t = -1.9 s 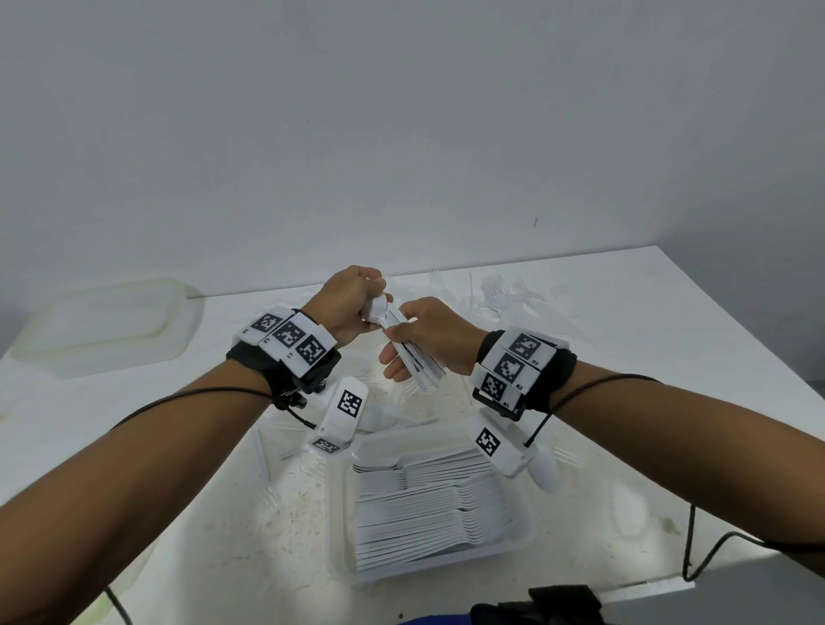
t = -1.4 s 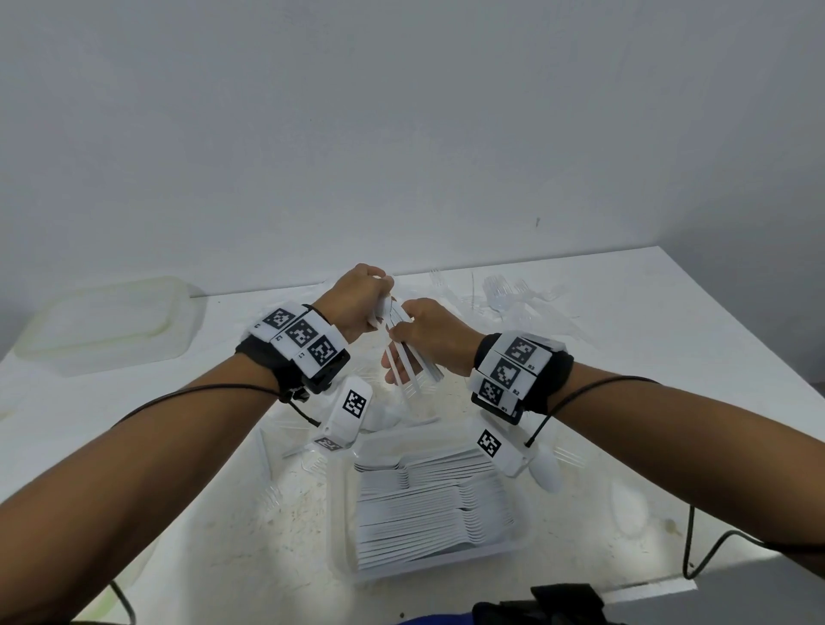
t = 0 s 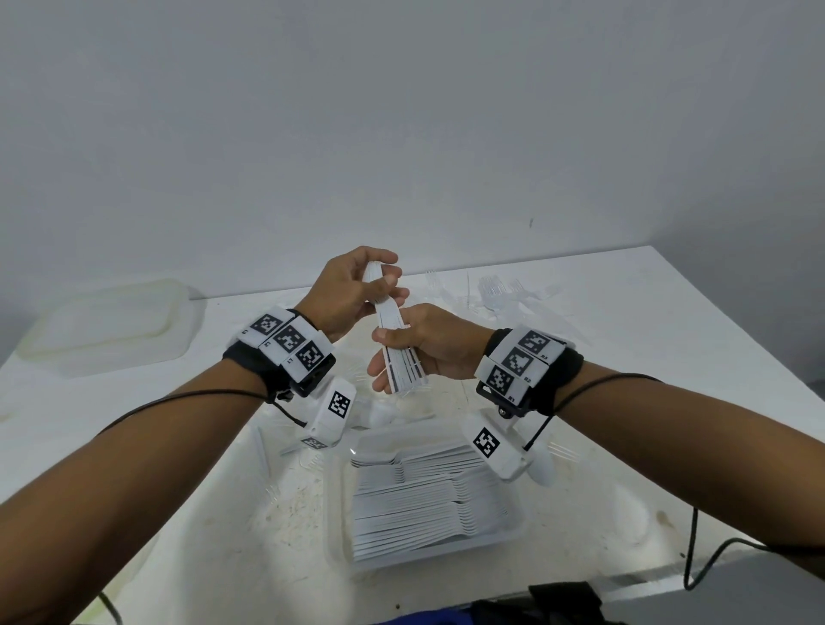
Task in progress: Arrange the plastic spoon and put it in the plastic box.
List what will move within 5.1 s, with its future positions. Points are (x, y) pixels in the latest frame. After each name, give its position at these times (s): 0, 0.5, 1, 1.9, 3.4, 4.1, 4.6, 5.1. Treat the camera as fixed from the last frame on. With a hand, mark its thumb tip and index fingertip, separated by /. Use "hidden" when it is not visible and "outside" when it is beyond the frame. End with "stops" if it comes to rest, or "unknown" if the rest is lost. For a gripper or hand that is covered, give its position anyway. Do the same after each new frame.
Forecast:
stack of white plastic spoons: (393, 330) (416, 311) (416, 363) (430, 452) (425, 454) stops
left hand: (393, 280)/(397, 263) (397, 316)/(379, 309) (372, 385)/(364, 398) (401, 476)/(415, 437) (394, 461)/(403, 456) stops
right hand: (376, 332)/(374, 334) (407, 298)/(399, 306) (431, 341)/(421, 358) (461, 451)/(447, 429) (450, 453)/(466, 463) (448, 466)/(472, 472) (448, 482)/(469, 479) (377, 375)/(388, 369)

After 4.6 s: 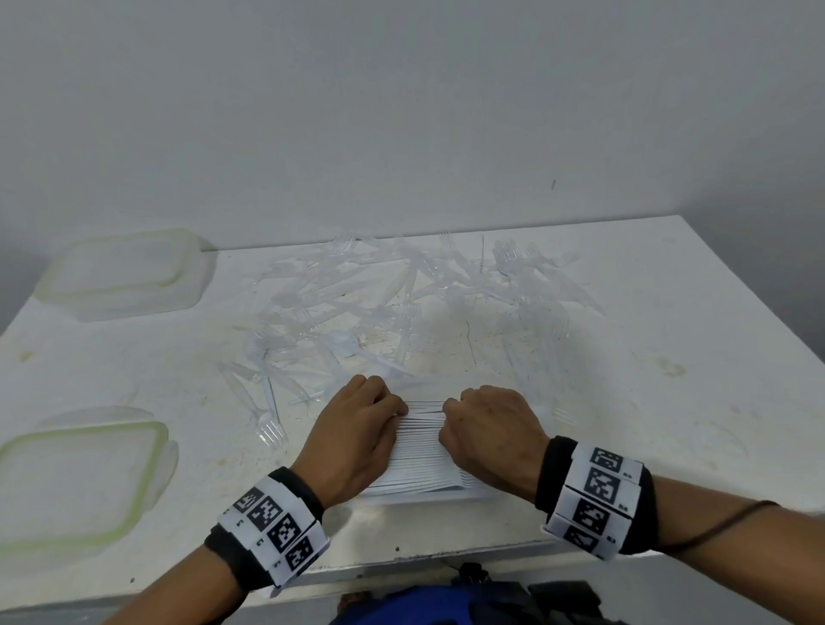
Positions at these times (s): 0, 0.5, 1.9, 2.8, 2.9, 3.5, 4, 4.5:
bunch of white plastic spoons: (343, 344) (343, 344) (347, 345) (456, 290) (479, 263) (509, 262) stops
white plastic spoon: (262, 361) (262, 361) (262, 361) hidden hidden hidden (259, 336) (368, 284)
left hand: (398, 415)/(405, 415) (396, 415)/(408, 415) (395, 390)/(413, 397) (257, 374)/(262, 358) (258, 376)/(263, 355) (270, 366)/(261, 330) (246, 341)/(265, 322) (353, 287)/(368, 277)
right hand: (451, 439)/(472, 436) (386, 332)/(397, 327) (357, 355)/(374, 337) (451, 296)/(460, 300) (480, 265)/(484, 276) (512, 277)/(525, 276) (507, 279)/(519, 268) (514, 281)/(524, 274)

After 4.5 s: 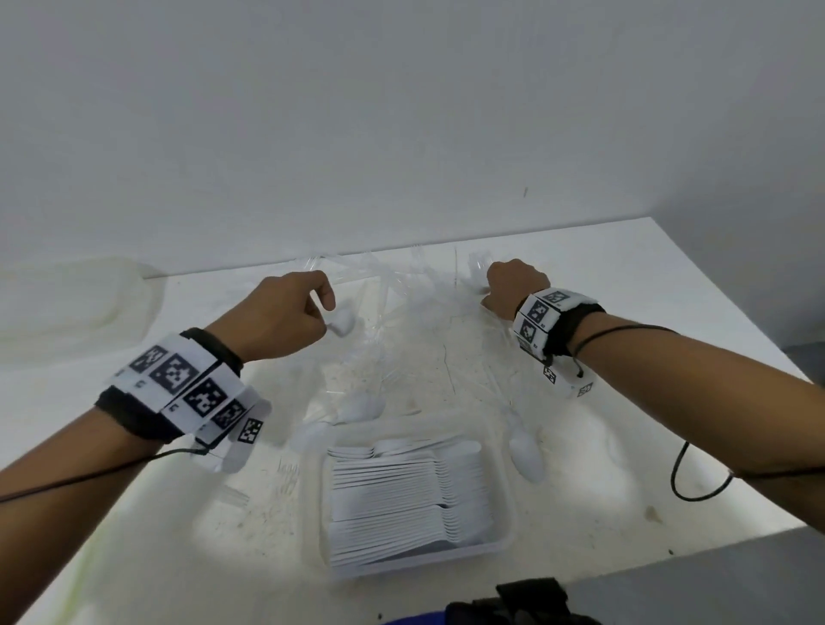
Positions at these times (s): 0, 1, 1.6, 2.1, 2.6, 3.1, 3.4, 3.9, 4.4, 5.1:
bunch of white plastic spoons: (481, 272) (473, 283) (464, 270) (447, 268) (435, 292) (440, 261) (441, 257) (426, 282) (476, 393) (475, 386)
white plastic spoon: (333, 317) (333, 309) (350, 302) (356, 359) (356, 403) (360, 399) (351, 373) (322, 325) (347, 358) (351, 380)
left hand: (314, 323)/(332, 311) (317, 316)/(330, 302) (319, 318)/(341, 314) (340, 388)/(338, 390) (339, 420)/(338, 411) (343, 405)/(327, 407) (339, 383)/(336, 393) (322, 342)/(319, 359) (319, 385)/(328, 374) (329, 393)/(319, 404)
right hand: (490, 297)/(500, 289) (473, 316)/(490, 305) (459, 299)/(474, 296) (440, 300)/(455, 302) (438, 315)/(445, 325) (431, 298)/(442, 287) (443, 277)/(445, 277) (442, 292)/(443, 302) (500, 411)/(496, 412) (489, 399)/(507, 391)

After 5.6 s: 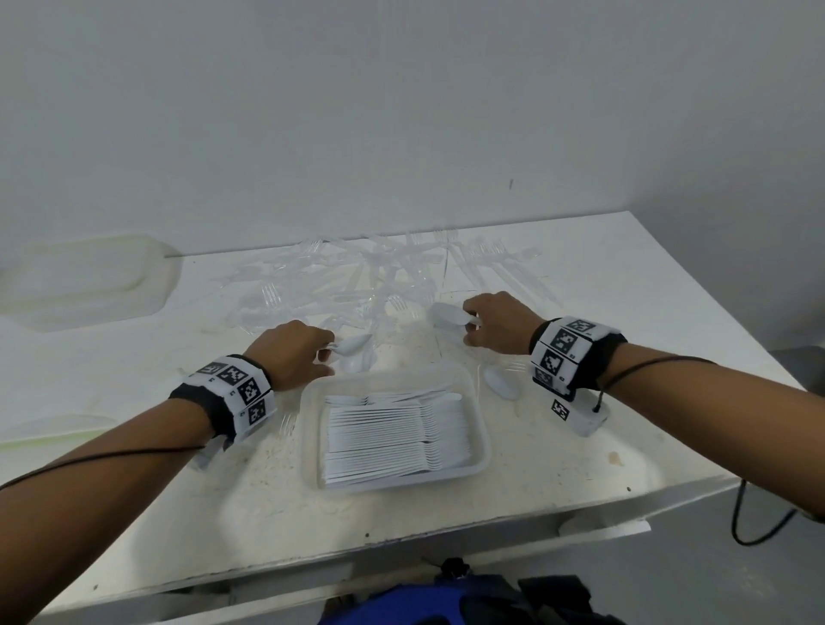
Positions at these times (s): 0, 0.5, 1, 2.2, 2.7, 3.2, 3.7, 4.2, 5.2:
bunch of white plastic spoons: (454, 317) (451, 336) (441, 292) (412, 262) (391, 255) (382, 268) (372, 275) (370, 276) (367, 280)
white plastic spoon: (346, 344) (347, 347) (349, 343) (355, 315) (355, 244) (362, 250) (351, 246) (355, 254) hidden
white plastic spoon: (498, 378) (451, 338) (441, 294) (412, 262) (391, 252) (382, 265) hidden hidden hidden
white plastic spoon: (353, 361) (353, 363) (356, 360) (360, 333) (352, 244) (359, 250) hidden hidden hidden
left hand: (334, 367)/(320, 357) (334, 365)/(316, 362) (338, 365)/(330, 350) (336, 334)/(333, 345) (360, 260)/(369, 265) (366, 276)/(387, 276) (355, 229)/(363, 248) (339, 229)/(365, 246) (350, 220)/(360, 228)
right hand: (469, 338)/(482, 331) (470, 344)/(476, 334) (446, 316)/(460, 316) (416, 289)/(411, 285) (381, 263)/(376, 263) (359, 256)/(354, 273) (350, 263)/(347, 271) (351, 266)/(343, 274) (344, 276)/(343, 287)

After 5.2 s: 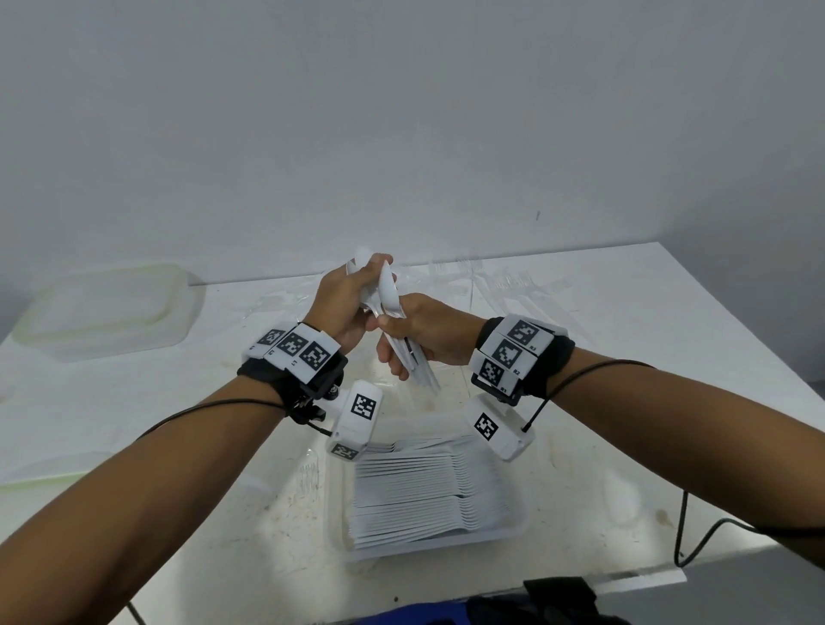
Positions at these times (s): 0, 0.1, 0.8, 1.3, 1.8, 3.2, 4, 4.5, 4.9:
bunch of white plastic spoons: (397, 320) (398, 319) (398, 321) (406, 325) (405, 326) (425, 355) (439, 421) (433, 436) (435, 449)
left hand: (381, 257)/(390, 265) (377, 259)/(388, 266) (372, 271)/(376, 262) (385, 267)/(393, 276) (379, 252)/(389, 277) (427, 390)/(424, 418) (396, 447)/(402, 435) (365, 454)/(393, 438) (370, 462)/(398, 443)
right hand: (375, 316)/(372, 327) (377, 317)/(374, 329) (384, 316)/(375, 326) (386, 299)/(377, 327) (391, 309)/(385, 321) (405, 343)/(387, 364) (464, 426)/(474, 413) (477, 438)/(474, 422) (472, 439)/(479, 445)

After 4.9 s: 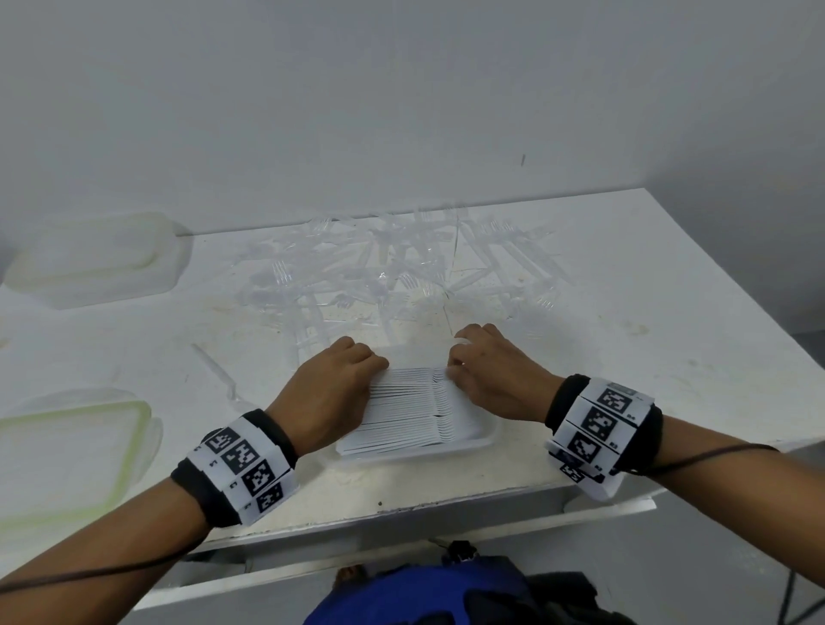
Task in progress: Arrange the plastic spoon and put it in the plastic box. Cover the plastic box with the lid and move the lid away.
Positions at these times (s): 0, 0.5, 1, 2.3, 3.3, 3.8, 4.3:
bunch of white plastic spoons: (416, 376) (415, 374) (420, 372) (477, 316) (649, 263) (645, 263) hidden
clear plastic box of spoons: (415, 408) (415, 408) (415, 408) (481, 347) (660, 275) (658, 274) (647, 263)
left hand: (355, 388)/(381, 372) (373, 389)/(380, 384) (388, 406)/(398, 389) (418, 343)/(406, 321) (610, 272)/(604, 270) (608, 271)/(605, 273) (373, 238)/(374, 217)
right hand: (450, 367)/(458, 374) (445, 360)/(465, 379) (441, 357)/(441, 354) (553, 321)/(554, 306) (737, 243)/(708, 253) (732, 252)/(713, 264) (455, 192)/(451, 189)

